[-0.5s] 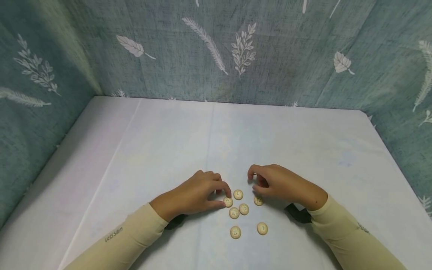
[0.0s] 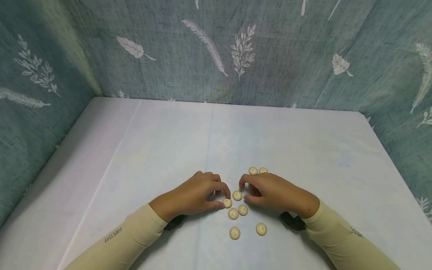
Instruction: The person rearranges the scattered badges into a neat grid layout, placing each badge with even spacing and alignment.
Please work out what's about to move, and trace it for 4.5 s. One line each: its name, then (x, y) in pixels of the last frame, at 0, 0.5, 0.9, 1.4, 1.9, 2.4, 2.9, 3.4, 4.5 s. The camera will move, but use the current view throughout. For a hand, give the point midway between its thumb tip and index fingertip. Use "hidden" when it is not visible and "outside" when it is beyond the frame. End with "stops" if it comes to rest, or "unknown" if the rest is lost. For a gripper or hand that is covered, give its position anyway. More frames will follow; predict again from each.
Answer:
round cream button badge: (238, 196) (238, 196) (237, 195) (238, 196) (238, 199) (240, 197) (242, 198) (245, 194) (254, 185)
right hand: (238, 193) (236, 195) (234, 196) (233, 197) (234, 198) (235, 197) (238, 198) (242, 195) (249, 185)

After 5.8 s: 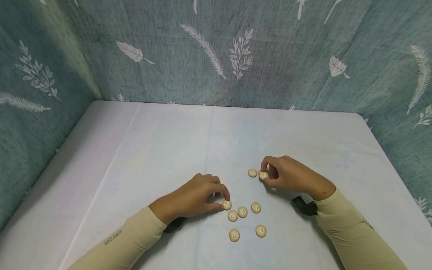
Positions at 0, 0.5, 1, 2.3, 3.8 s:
round cream button badge: (263, 175) (268, 172) (271, 172) stops
right hand: (259, 176) (263, 173) (266, 172) stops

